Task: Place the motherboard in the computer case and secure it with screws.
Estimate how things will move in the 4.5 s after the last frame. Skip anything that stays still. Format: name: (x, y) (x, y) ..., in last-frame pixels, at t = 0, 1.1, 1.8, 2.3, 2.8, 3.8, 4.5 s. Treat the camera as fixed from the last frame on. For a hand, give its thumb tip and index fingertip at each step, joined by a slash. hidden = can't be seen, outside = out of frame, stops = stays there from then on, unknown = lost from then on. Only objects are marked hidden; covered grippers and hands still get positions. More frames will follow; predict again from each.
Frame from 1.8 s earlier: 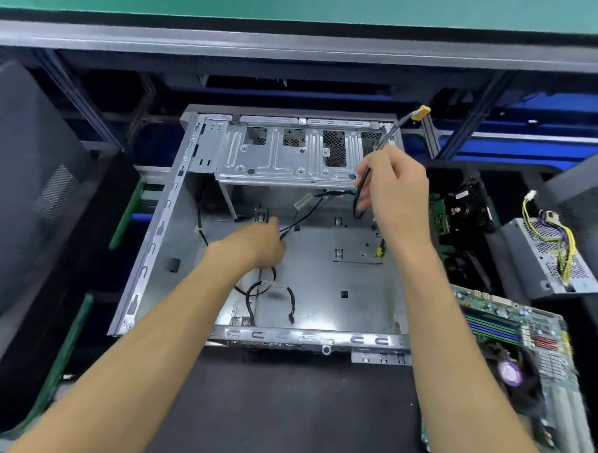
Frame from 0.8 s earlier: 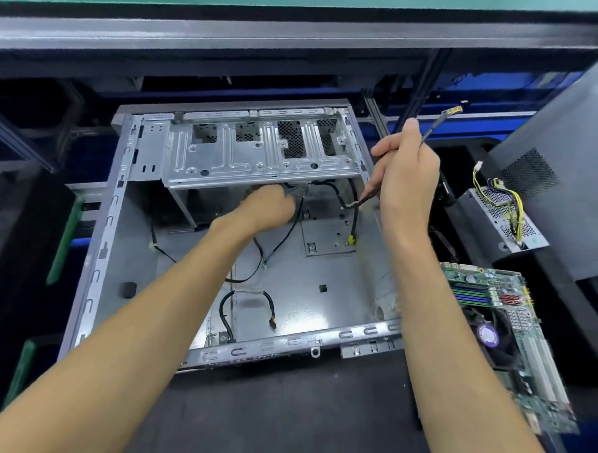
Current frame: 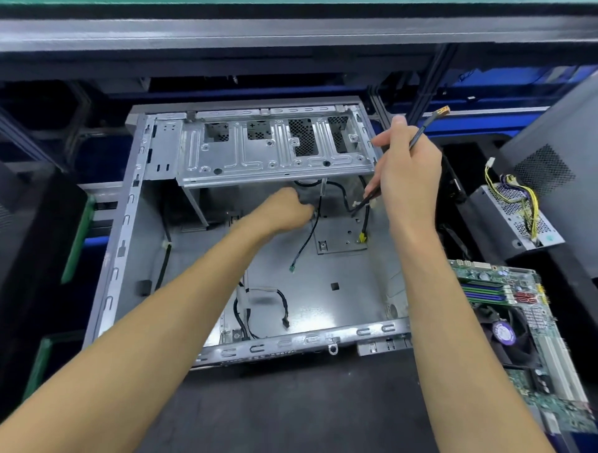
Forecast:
bundle of black cables with colored connectors: (378, 185) (355, 161) (385, 158) (363, 161) (300, 149) (311, 146) (322, 147)
left hand: (310, 212)/(301, 206) (320, 183)/(338, 196) (369, 226)/(371, 219) (318, 227)/(315, 240) (292, 125)/(291, 131) (253, 211)/(251, 211) (313, 145)/(308, 157)
right hand: (401, 120)/(374, 148) (309, 165)/(316, 152) (374, 111)/(379, 137) (351, 110)/(359, 140) (287, 92)/(281, 132) (303, 131)/(287, 132) (320, 125)/(316, 140)

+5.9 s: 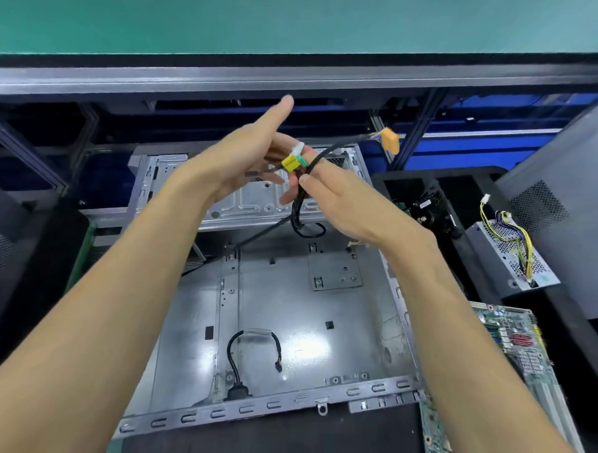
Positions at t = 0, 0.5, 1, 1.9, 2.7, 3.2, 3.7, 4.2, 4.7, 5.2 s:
bundle of black cables with colored connectors: (301, 194) (300, 197) (300, 200) (297, 204) stops
green motherboard with CPU fan: (528, 369) (528, 369) (528, 369) (528, 369) (528, 369) (528, 369) (557, 430) (499, 395) (507, 393) (583, 404)
left hand: (295, 102)/(313, 166) (276, 163)/(289, 182) (296, 187)/(300, 192) (302, 189)/(275, 189) (259, 168)/(276, 166) (481, 213)/(471, 214) (532, 331)/(468, 311) (496, 367)/(402, 345) (539, 380)/(419, 349) (595, 367)/(454, 335)
right hand: (303, 176)/(283, 176) (305, 168)/(299, 181) (305, 175)/(312, 184) (311, 178)/(308, 190) (322, 142)/(318, 142) (499, 194)/(491, 186) (575, 335)/(582, 319) (517, 352)/(550, 358) (522, 355)/(558, 371) outside

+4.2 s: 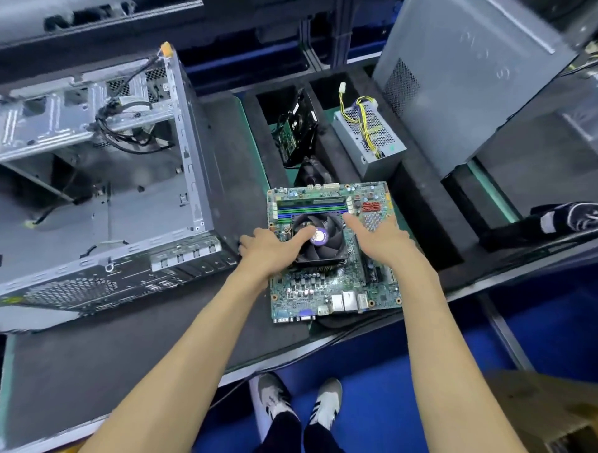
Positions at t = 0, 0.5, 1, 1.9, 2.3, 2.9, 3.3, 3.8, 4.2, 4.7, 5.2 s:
green motherboard with CPU fan: (335, 252) (338, 248) (353, 226) (72, 224) (51, 228) (102, 216) (121, 216) (119, 217) (124, 215) (135, 203) (144, 206)
left hand: (315, 225)/(259, 234) (327, 219)/(275, 234) (326, 183)/(269, 204) outside outside/(7, 210) (39, 192)/(67, 221) (65, 189)/(82, 214) (54, 189)/(66, 174) (52, 191)/(55, 172) (77, 176)/(80, 182) (85, 186)/(101, 188)
right hand: (346, 213)/(395, 217) (352, 214)/(403, 227) (394, 164)/(438, 188) (149, 103)/(192, 140) (129, 138)/(166, 156) (136, 183)/(141, 200) (137, 188)/(162, 190) (133, 183)/(171, 192) (147, 183)/(182, 176) (157, 176)/(191, 161) (185, 195)/(205, 159)

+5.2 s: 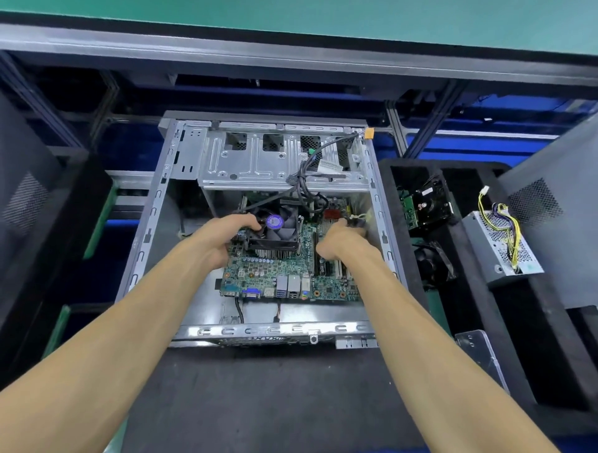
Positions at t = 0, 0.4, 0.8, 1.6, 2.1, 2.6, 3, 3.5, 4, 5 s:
short black cable with white label: (239, 306) (239, 306) (239, 306) (252, 290) (254, 292) (257, 288) (240, 291) (235, 285) (243, 283) (224, 292)
left hand: (264, 227)/(260, 222) (265, 219)/(252, 216) (268, 214)/(251, 218) (240, 304)/(233, 300) (237, 301)/(232, 297) (237, 303)/(237, 285) (275, 265)/(261, 283) (262, 259)/(267, 252) (258, 256)/(262, 243) (243, 269)/(243, 268)
right hand: (328, 251)/(350, 220) (325, 238)/(345, 216) (318, 235)/(325, 240) (281, 240)/(295, 230) (284, 239)/(301, 245) (287, 239)/(303, 246) (303, 244)/(314, 255) (279, 232)/(273, 246) (271, 245)/(266, 256) (294, 275)/(293, 272)

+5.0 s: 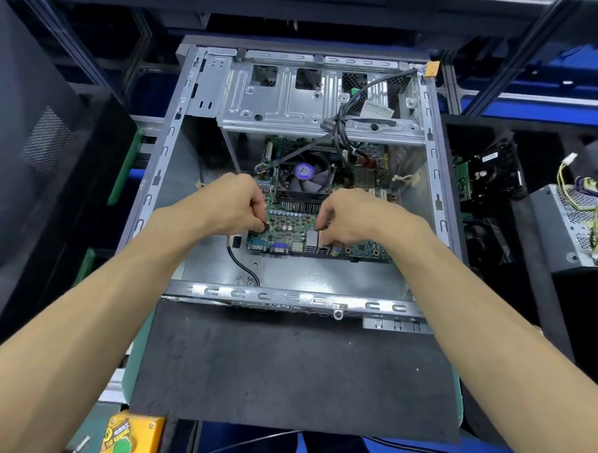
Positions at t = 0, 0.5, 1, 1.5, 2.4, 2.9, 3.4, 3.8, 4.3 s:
short black cable with white label: (230, 245) (231, 249) (240, 251) (245, 250) stops
left hand: (263, 227)/(263, 226) (249, 230)/(253, 231) (256, 230)/(259, 232) (255, 230)/(257, 233) (258, 230)/(257, 230) (257, 228)/(257, 230) (253, 227)/(258, 231) (258, 227)/(260, 231) (259, 230)/(262, 234)
right hand: (319, 239)/(319, 236) (319, 250)/(322, 240) (314, 251)/(320, 239) stops

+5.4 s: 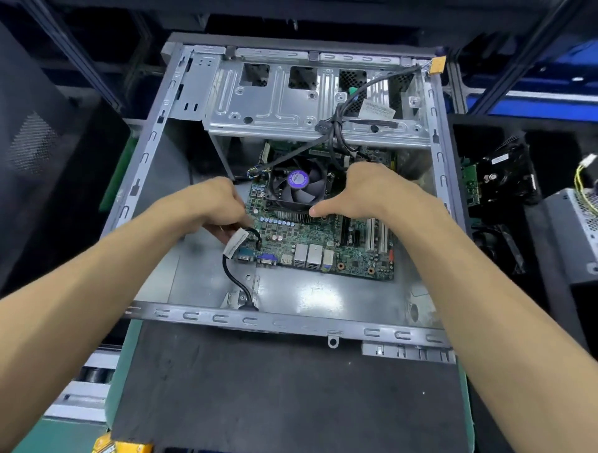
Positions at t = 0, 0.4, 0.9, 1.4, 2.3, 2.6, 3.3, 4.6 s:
green motherboard with CPU fan: (322, 213) (323, 213) (322, 213) (323, 214) (323, 233) (321, 227) (325, 252) (325, 253)
left hand: (245, 224)/(242, 224) (235, 220)/(240, 224) (246, 221)/(240, 222) (239, 226)/(242, 228) (241, 260)/(237, 263) (244, 230)/(238, 237) (245, 257)/(236, 267) (251, 257)/(238, 261)
right hand: (306, 211)/(352, 207) (313, 212)/(366, 170) (304, 223)/(340, 199) (287, 213)/(318, 170) (299, 251)/(294, 184) (286, 238)/(288, 171) (297, 278)/(292, 207) (298, 281)/(290, 210)

